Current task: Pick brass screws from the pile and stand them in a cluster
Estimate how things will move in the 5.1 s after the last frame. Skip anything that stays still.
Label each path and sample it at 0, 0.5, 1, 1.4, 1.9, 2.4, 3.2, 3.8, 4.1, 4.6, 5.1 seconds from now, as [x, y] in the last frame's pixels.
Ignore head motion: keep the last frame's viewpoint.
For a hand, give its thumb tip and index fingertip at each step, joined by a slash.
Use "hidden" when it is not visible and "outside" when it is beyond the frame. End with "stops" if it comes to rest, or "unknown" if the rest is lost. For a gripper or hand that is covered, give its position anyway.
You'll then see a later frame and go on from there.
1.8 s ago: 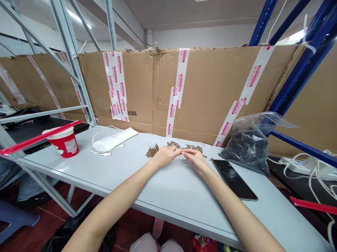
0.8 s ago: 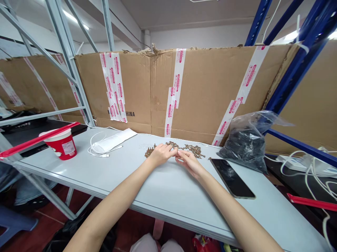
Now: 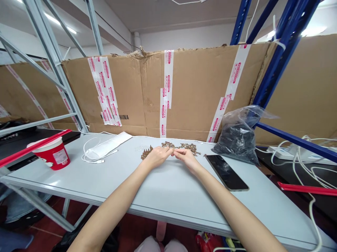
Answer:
left hand: [170, 153]/[171, 153] [170, 153]/[169, 153] [171, 151]/[168, 156] [172, 149]/[172, 152] [172, 149]/[171, 154] [148, 137]/[148, 137] [139, 147]/[140, 147] [140, 149]/[141, 148] [140, 149]/[140, 148] [165, 149]/[165, 147] [169, 151]/[169, 152]

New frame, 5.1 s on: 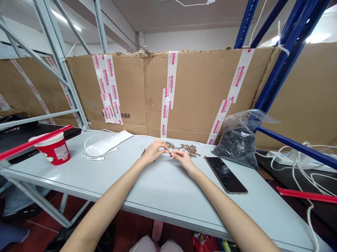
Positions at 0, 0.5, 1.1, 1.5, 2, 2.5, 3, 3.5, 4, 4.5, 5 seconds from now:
small brass screw: [170, 153] [151, 149] [144, 154] [145, 154] hidden hidden hidden hidden hidden hidden hidden
small brass screw: hidden hidden hidden hidden [175, 153] [172, 154] [172, 155] [175, 155] [174, 155] [173, 157] [169, 159]
left hand: [170, 151]/[169, 152] [153, 150]/[152, 149] [145, 155]/[146, 156] [145, 156]/[146, 156] [151, 151]/[149, 149] [174, 158]/[173, 155] [173, 157]/[170, 155] [173, 157]/[171, 157] [173, 158]/[171, 157] [171, 158]/[169, 158] [163, 161]/[166, 160]
right hand: [172, 153]/[169, 154] [183, 155]/[180, 154] [183, 156]/[177, 156] [182, 156]/[179, 155] [177, 155]/[175, 153] [173, 156]/[172, 152] [173, 155]/[175, 154] [174, 155]/[178, 155] [174, 156]/[181, 152] [173, 158]/[181, 153] [168, 160]/[177, 156]

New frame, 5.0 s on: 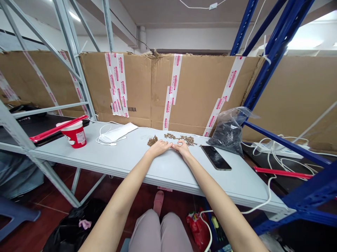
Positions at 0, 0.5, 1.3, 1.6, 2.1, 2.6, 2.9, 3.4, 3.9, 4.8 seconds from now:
left hand: [167, 147]/[169, 146] [167, 148]/[168, 148] [171, 148]/[167, 147] [168, 147]/[169, 145] [168, 146]/[168, 146] [169, 146]/[167, 147] [169, 147]/[168, 145] [159, 136]/[159, 136] [142, 136]/[142, 137] [151, 134]/[150, 131]
right hand: [172, 145]/[179, 143] [172, 146]/[179, 144] [172, 146]/[178, 144] [173, 145]/[179, 143] [172, 145]/[177, 143] [172, 145]/[176, 144] [173, 144]/[177, 143] [176, 142]/[180, 141] [174, 146]/[175, 143] [172, 145]/[172, 142]

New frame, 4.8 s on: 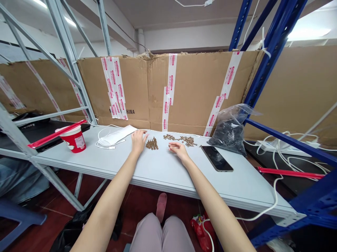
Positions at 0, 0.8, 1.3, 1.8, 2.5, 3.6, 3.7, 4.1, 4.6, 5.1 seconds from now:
small brass screw: [169, 146] [165, 146] [165, 147] [149, 141] [149, 146] hidden hidden hidden hidden hidden
small brass screw: hidden hidden hidden hidden hidden [174, 142] [175, 142] [173, 144] [167, 147] [171, 145]
left hand: [149, 136]/[148, 134] [165, 147]/[166, 146] [165, 146]/[165, 147] [150, 142]/[149, 142] [149, 147]/[149, 148] [173, 147]/[174, 145] [175, 147]/[175, 145] [175, 147]/[173, 144] [170, 140]/[170, 140] [172, 146]/[171, 146]
right hand: [170, 147]/[170, 144] [167, 149]/[167, 145] [168, 148]/[168, 146] [187, 147]/[186, 145] [187, 149]/[183, 147] [174, 146]/[175, 141] [175, 145]/[175, 141] [174, 144]/[175, 141] [170, 150]/[168, 148] [171, 147]/[171, 147]

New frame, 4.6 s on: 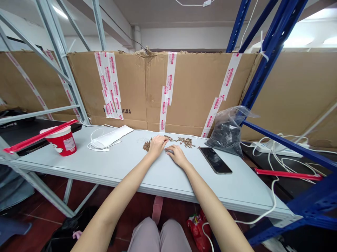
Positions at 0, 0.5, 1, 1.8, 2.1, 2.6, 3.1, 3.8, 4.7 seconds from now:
small brass screw: [165, 148] [170, 147] [170, 146] [172, 146] [171, 145] [171, 146] [170, 146] [171, 145] [173, 143]
left hand: [168, 141]/[169, 142] [171, 148]/[170, 147] [168, 146]/[169, 147] [168, 148]/[170, 147] [168, 147]/[169, 147] [168, 148]/[169, 147] [167, 147]/[168, 147] [168, 147]/[168, 146] [163, 137]/[163, 138]
right hand: [168, 152]/[166, 150] [170, 148]/[170, 148] [170, 147]/[169, 147] [170, 147]/[170, 148] [170, 147]/[170, 148] [170, 147]/[169, 148] [169, 148]/[168, 148] [170, 147]/[169, 147] [173, 144]/[173, 143]

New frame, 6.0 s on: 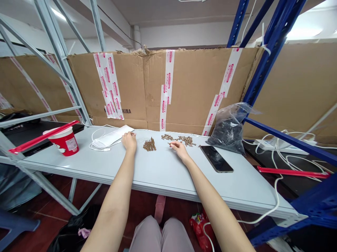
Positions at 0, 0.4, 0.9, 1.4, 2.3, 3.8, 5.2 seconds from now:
small brass screw: [170, 144] [170, 143] [169, 144] [156, 136] [153, 135] [154, 138] hidden
left hand: [136, 134]/[135, 134] [169, 144]/[170, 143] [168, 143]/[168, 144] [157, 137]/[156, 138] [155, 134]/[154, 135] [154, 138]/[154, 139] [161, 135]/[161, 136]
right hand: [171, 145]/[170, 144] [170, 145]/[170, 145] [172, 144]/[170, 145] [181, 147]/[180, 139] [183, 146]/[179, 141] [181, 146]/[179, 144] [181, 146]/[177, 145]

